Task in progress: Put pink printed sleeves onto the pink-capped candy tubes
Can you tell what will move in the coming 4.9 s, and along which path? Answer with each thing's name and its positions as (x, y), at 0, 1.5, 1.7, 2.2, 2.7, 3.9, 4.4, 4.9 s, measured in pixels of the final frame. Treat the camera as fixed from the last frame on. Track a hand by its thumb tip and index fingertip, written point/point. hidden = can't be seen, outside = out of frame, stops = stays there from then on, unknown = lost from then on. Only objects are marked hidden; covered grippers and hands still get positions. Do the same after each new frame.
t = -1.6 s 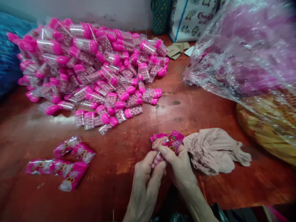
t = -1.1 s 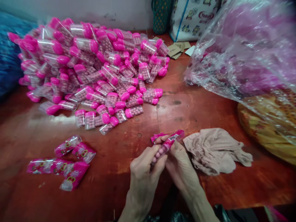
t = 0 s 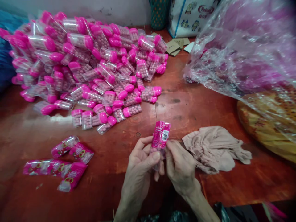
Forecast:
pink-capped candy tube: (158, 155) (157, 162) (159, 162) (154, 167) (152, 167) (154, 165) (158, 166) (150, 159)
pink printed sleeve: (160, 136) (158, 141) (157, 140) (158, 146) (155, 146) (156, 143) (159, 143) (149, 134)
left hand: (161, 151)/(156, 140) (163, 155)/(163, 157) (162, 153)/(163, 156) (157, 158)/(161, 164) (155, 158)/(159, 163) (157, 158)/(157, 164) (162, 158)/(163, 154) (150, 146)/(152, 152)
right hand: (166, 150)/(159, 143) (173, 160)/(162, 158) (171, 158)/(163, 154) (168, 157)/(161, 159) (165, 156)/(162, 164) (164, 155)/(163, 160) (172, 154)/(168, 163) (163, 165)/(157, 165)

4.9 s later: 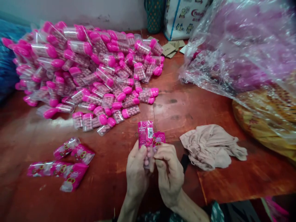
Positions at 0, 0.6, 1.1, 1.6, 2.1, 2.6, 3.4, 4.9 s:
pink-capped candy tube: (148, 157) (152, 153) (153, 147) (148, 145) (148, 146) (152, 145) (157, 145) (156, 146)
pink printed sleeve: (146, 134) (137, 137) (141, 132) (139, 131) (138, 130) (145, 130) (151, 130) (152, 128)
left hand: (147, 145)/(149, 150) (143, 143)/(147, 139) (150, 144)/(156, 140) (142, 143)/(141, 136) (140, 140)/(138, 136) (142, 148)/(144, 141) (149, 149)/(152, 141) (147, 143)/(151, 141)
right hand: (159, 162)/(154, 162) (155, 161)/(150, 152) (153, 155)/(153, 142) (153, 151)/(150, 138) (149, 154)/(150, 136) (153, 147)/(147, 148) (153, 149)/(150, 146) (158, 147)/(150, 150)

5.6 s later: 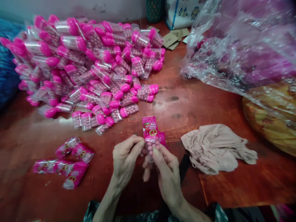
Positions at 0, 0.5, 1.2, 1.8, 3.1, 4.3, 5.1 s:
pink-capped candy tube: (152, 147) (154, 151) (150, 156) (149, 159) (153, 163) (151, 167) (158, 152)
pink printed sleeve: (150, 128) (150, 135) (148, 137) (154, 144) (168, 149) (159, 138) (159, 132)
left hand: (143, 143)/(146, 147) (151, 146)/(153, 143) (148, 149)/(150, 137) (157, 162)/(157, 163) (165, 169)/(165, 165) (157, 154)/(162, 164) (153, 149)/(161, 159)
right hand: (155, 150)/(147, 155) (155, 157)/(157, 141) (153, 145)/(150, 141) (148, 154)/(147, 153) (152, 152)/(149, 150) (169, 151)/(160, 145) (153, 160)/(150, 148)

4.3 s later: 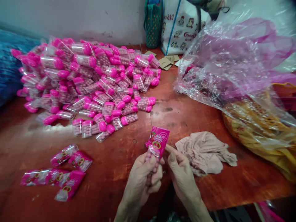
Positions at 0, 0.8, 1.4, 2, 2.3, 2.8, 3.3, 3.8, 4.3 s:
pink-capped candy tube: (152, 166) (157, 154) (164, 151) (162, 165) (160, 166) (159, 172) (148, 158) (155, 163) (161, 161)
pink printed sleeve: (158, 142) (157, 137) (163, 134) (160, 142) (156, 141) (152, 146) (150, 139) (157, 143) (155, 142)
left hand: (157, 155)/(161, 164) (153, 151)/(159, 160) (150, 153)/(158, 145) (150, 153)/(159, 149) (156, 149)/(166, 146) (160, 159)/(165, 154) (149, 143)/(153, 152) (156, 147)/(158, 154) (160, 154)/(159, 146)
right hand: (167, 152)/(159, 148) (153, 160)/(150, 152) (166, 153)/(159, 152) (161, 168)/(155, 174) (160, 166)/(154, 173) (165, 165)/(155, 176) (164, 159)/(157, 153) (167, 158)/(159, 162) (164, 153)/(159, 148)

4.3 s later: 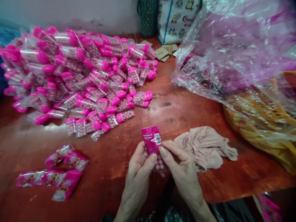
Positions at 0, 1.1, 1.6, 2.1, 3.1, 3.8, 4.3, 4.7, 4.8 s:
pink-capped candy tube: (158, 160) (150, 159) (148, 159) (151, 166) (153, 163) (157, 156) (154, 150) stops
pink printed sleeve: (152, 140) (147, 139) (150, 139) (158, 147) (158, 146) (163, 144) (161, 139) stops
left hand: (157, 153)/(156, 144) (150, 152)/(149, 146) (148, 146)/(151, 147) (154, 150)/(156, 158) (158, 153)/(157, 147) (160, 156)/(160, 144) (156, 152)/(159, 145) (156, 150)/(157, 143) (156, 150)/(156, 142)
right hand: (161, 152)/(156, 147) (150, 149)/(148, 152) (158, 144)/(158, 134) (167, 138)/(167, 143) (160, 137)/(158, 143) (164, 133)/(170, 149) (159, 137)/(162, 144) stops

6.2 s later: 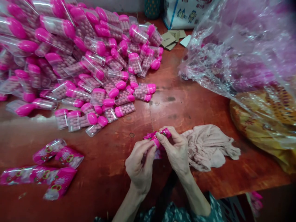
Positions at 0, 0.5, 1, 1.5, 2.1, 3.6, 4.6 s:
pink-capped candy tube: (154, 147) (156, 148) (154, 148) (156, 147) (153, 149) (160, 158) (154, 150)
left hand: (154, 150)/(154, 143) (158, 153)/(161, 145) (158, 148)/(156, 142) (158, 151)/(158, 144) (158, 149)/(156, 143) (162, 161)/(165, 158) (154, 154)/(155, 148)
right hand: (158, 135)/(159, 138) (164, 133)/(164, 142) (164, 132)/(164, 139) (165, 133)/(164, 138) (165, 133)/(163, 137) (172, 165)/(164, 162) (163, 151)/(159, 159)

